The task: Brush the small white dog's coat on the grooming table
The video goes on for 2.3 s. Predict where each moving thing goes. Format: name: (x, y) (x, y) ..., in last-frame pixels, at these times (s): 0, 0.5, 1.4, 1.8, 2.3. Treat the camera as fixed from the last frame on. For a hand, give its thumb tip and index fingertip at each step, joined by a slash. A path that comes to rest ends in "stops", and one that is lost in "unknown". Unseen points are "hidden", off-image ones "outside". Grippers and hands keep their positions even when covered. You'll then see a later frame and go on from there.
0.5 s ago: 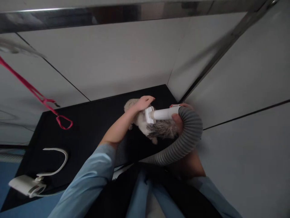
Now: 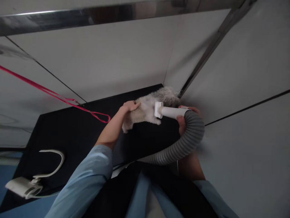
white brush nozzle with grey ribbed hose: (173, 113) (153, 109) (149, 110) (132, 149) (136, 140)
small white dog: (148, 108) (143, 110) (140, 115) (141, 112) (141, 109)
left hand: (140, 103)/(135, 105) (134, 111)/(134, 115) (129, 116)/(129, 121) stops
right hand: (175, 116)/(184, 109) (155, 109)/(158, 97) (149, 122)/(151, 108) (135, 163)/(130, 164) (136, 162)/(131, 157)

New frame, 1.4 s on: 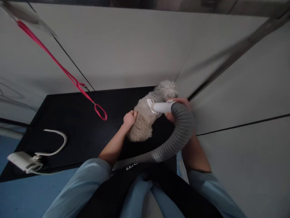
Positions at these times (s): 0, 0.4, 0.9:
white brush nozzle with grey ribbed hose: (163, 107) (141, 142) (145, 135)
small white dog: (147, 113) (148, 109) (148, 107)
right hand: (161, 119)/(166, 106) (142, 156)/(138, 156) (142, 156)/(138, 151)

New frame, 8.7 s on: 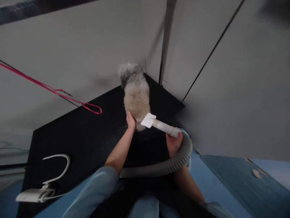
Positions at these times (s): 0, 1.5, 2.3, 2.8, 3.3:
white brush nozzle with grey ribbed hose: (165, 127) (131, 127) (141, 134) (154, 117) (165, 104)
right hand: (179, 132)/(177, 130) (124, 149)/(123, 149) (138, 151)/(134, 148) unknown

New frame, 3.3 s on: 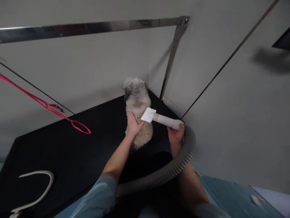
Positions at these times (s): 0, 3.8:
white brush nozzle with grey ribbed hose: (166, 121) (170, 150)
left hand: (144, 121)/(132, 112) (145, 137)/(142, 127)
right hand: (181, 125)/(180, 123) (170, 161)/(175, 150)

